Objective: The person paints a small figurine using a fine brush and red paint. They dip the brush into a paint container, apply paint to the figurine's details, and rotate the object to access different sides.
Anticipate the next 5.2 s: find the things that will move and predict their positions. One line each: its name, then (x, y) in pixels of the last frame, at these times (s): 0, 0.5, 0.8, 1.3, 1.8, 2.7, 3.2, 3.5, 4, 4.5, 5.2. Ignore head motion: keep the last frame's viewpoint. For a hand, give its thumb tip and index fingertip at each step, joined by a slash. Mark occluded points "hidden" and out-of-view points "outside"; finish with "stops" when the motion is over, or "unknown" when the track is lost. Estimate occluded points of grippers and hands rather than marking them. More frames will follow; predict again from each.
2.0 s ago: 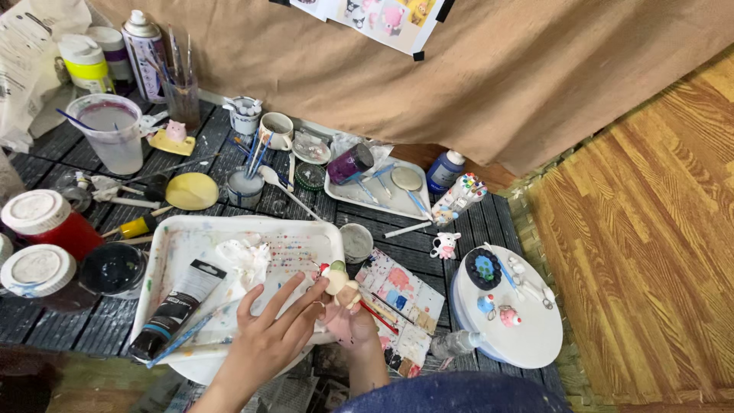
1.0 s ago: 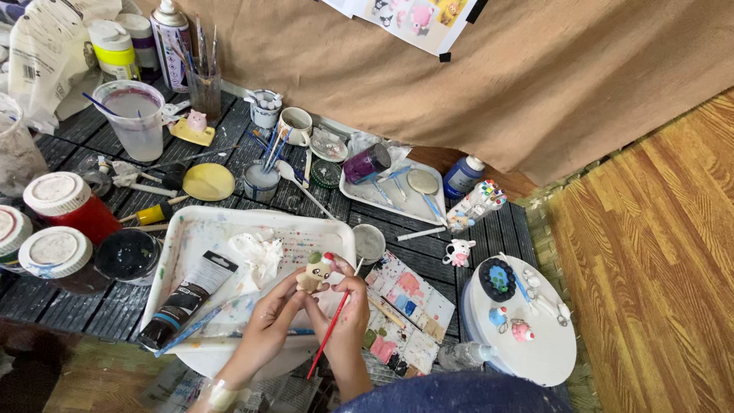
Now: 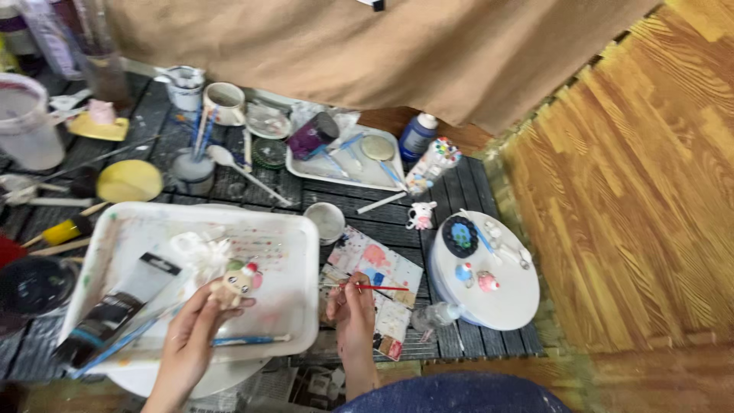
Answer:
small cream figurine with red hat: (235, 286) (242, 286) (237, 285) (233, 293) (237, 296) (259, 306) (258, 309) (253, 308) (254, 309) (254, 304) (258, 301)
red fine paintbrush: (373, 287) (449, 353) (414, 343) (393, 308) (394, 308) (342, 292) (343, 272) (355, 289) (355, 288) (345, 311) (287, 334)
left hand: (213, 302)/(232, 279) (220, 304)/(231, 281) (215, 300)/(232, 280) (210, 310)/(228, 289) (214, 311)/(231, 289) (232, 319)/(252, 299) (230, 319)/(253, 299) (225, 316)/(248, 297) (230, 320)/(249, 300) (237, 325)/(248, 296) (244, 327)/(251, 298)
right hand: (352, 284)/(349, 279) (432, 338)/(433, 330) (398, 338)/(398, 334) (374, 308)/(376, 311) (376, 308)/(379, 310) (324, 283)/(319, 282) (329, 271)/(321, 271) (333, 291)/(321, 296) (336, 287)/(326, 293) (330, 290)/(319, 285) (244, 329)/(278, 295)

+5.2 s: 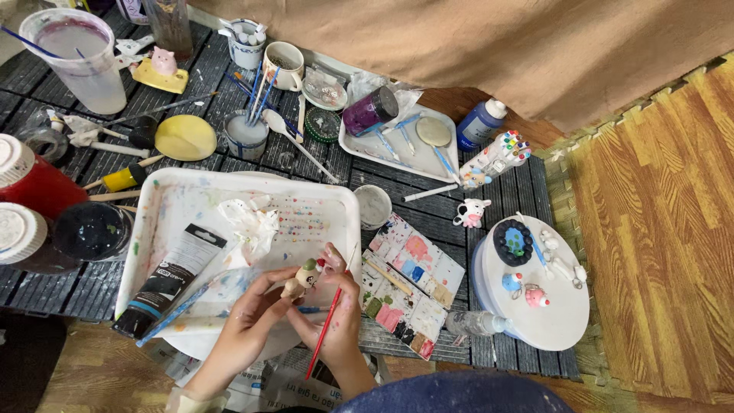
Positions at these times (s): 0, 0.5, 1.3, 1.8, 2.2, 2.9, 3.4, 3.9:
small cream figurine with red hat: (303, 279) (294, 286) (286, 272) (288, 273) (290, 273) (290, 274) (288, 277) (282, 282)
red fine paintbrush: (329, 318) (327, 316) (390, 296) (387, 308) (385, 295) (391, 296) (393, 308) (393, 303)
left hand: (285, 302)/(294, 274) (272, 274)/(296, 272) (289, 290)/(271, 258) (289, 288)/(271, 272) (288, 290)/(273, 275) (288, 290)/(272, 279) (289, 295)/(269, 280) (283, 303)/(261, 286)
right hand: (286, 305)/(326, 277) (281, 313)/(320, 282) (363, 287)/(352, 287) (355, 295)/(349, 292) (352, 287)/(346, 287) (366, 286)/(357, 286) (374, 290)/(371, 283) (370, 282)/(371, 276)

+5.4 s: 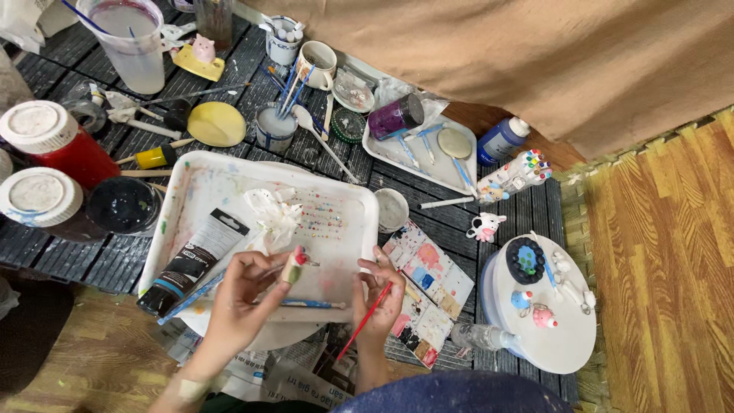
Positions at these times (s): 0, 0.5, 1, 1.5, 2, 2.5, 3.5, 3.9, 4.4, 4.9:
small cream figurine with red hat: (294, 266) (282, 266) (286, 266) (268, 262) (247, 236) (246, 245) (242, 244) (241, 249) (245, 236) (246, 234)
red fine paintbrush: (366, 317) (363, 316) (386, 318) (438, 277) (330, 117) (282, 109) (295, 109) (315, 101) (324, 94) (303, 97)
left hand: (284, 285)/(270, 267) (261, 269)/(274, 255) (264, 267)/(283, 253) (244, 261)/(265, 251) (223, 237)/(255, 230) (220, 243)/(252, 239) (217, 245)/(249, 240) (217, 248)/(250, 242) (224, 235)/(256, 230) (226, 233)/(257, 224)
right hand: (356, 278)/(376, 270) (347, 280)/(367, 269) (384, 273)/(381, 266) (410, 254)/(410, 254) (316, 122)/(309, 127) (290, 106)/(296, 108) (301, 109)/(303, 113) (320, 100)/(320, 103) (328, 97)/(330, 96) (313, 93)/(315, 92)

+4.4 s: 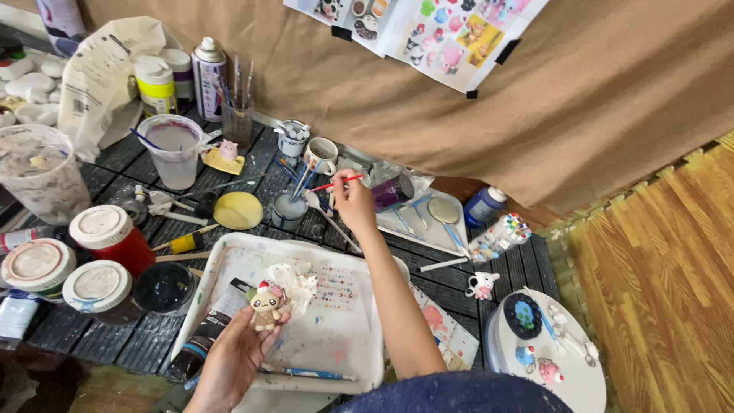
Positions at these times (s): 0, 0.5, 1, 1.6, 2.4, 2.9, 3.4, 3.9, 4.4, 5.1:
small cream figurine with red hat: (266, 306) (267, 305) (272, 304) (279, 301) (272, 308) (281, 321) (278, 325) (267, 314) (269, 306) (351, 326)
red fine paintbrush: (334, 184) (313, 182) (302, 173) stops
left hand: (248, 307)/(275, 301) (250, 305)/(276, 295) (252, 306)/(276, 298) (258, 304)/(280, 297) (251, 308)/(273, 305) (263, 321)/(276, 321) (262, 324)/(273, 325) (247, 310)/(272, 300) (248, 312)/(267, 301) (332, 322)/(350, 317)
right hand: (334, 182)/(336, 180) (320, 176)/(321, 176) (300, 166)/(297, 165) (318, 185)/(318, 175) (321, 191)/(327, 192) (307, 188)/(310, 179) (314, 185)/(315, 184) (329, 194)/(331, 187) (354, 216)/(348, 213) (384, 327)/(381, 309)

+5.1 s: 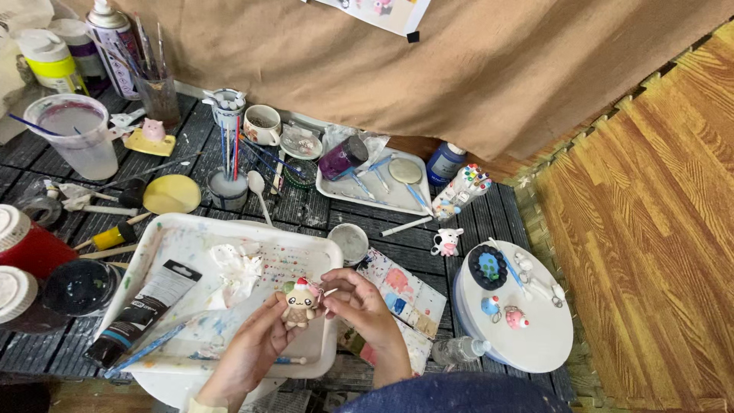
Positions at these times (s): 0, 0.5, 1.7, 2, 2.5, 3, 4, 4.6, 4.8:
small cream figurine with red hat: (299, 303) (297, 301) (290, 292) (289, 292) (276, 292) (259, 290) (195, 295) (213, 294) (205, 292)
red fine paintbrush: (236, 149) (236, 149) (236, 149) (236, 149) (236, 149) (236, 149) (236, 149) (240, 160) (251, 163)
left hand: (277, 302)/(299, 293) (276, 304)/(291, 292) (285, 312)/(286, 288) (286, 311)/(289, 288) (250, 308)/(272, 294) (250, 311)/(261, 292) (185, 313)/(189, 289) (203, 312)/(207, 288) (194, 310)/(198, 286)
right hand: (332, 299)/(329, 281) (336, 265)/(332, 258) (305, 306)/(307, 290) (307, 307)/(311, 293) (302, 288)/(299, 275) (286, 287)/(284, 274) (239, 203)/(238, 196) (233, 163)/(246, 162) (240, 159)/(255, 156)

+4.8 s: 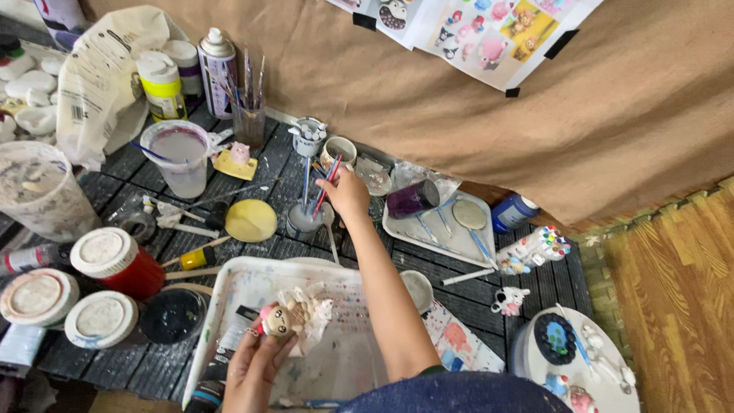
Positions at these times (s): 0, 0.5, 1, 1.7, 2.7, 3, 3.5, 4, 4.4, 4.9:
small cream figurine with red hat: (279, 319) (287, 330) (317, 350) (382, 363) (367, 367) (366, 366) (360, 356) (356, 353) (364, 357) (373, 360)
red fine paintbrush: (327, 187) (353, 199) (406, 254) outside (510, 403) (515, 403) outside outside (483, 395) (439, 404)
left hand: (268, 337)/(271, 311) (274, 348)/(284, 324) (300, 375)/(309, 337) (367, 374)/(375, 349) (350, 377)/(358, 350) (349, 375)/(357, 349) (343, 369)/(350, 341) (339, 365)/(347, 339) (345, 371)/(354, 345) (357, 379)/(364, 347)
right hand: (318, 183)/(331, 180) (351, 192)/(357, 196) (402, 257)/(406, 254) (507, 412)/(509, 410) (505, 397)/(510, 398) (510, 396)/(514, 396) (515, 403)/(519, 406) (524, 410)/(527, 409) (484, 397)/(453, 376) (420, 374)/(425, 376)

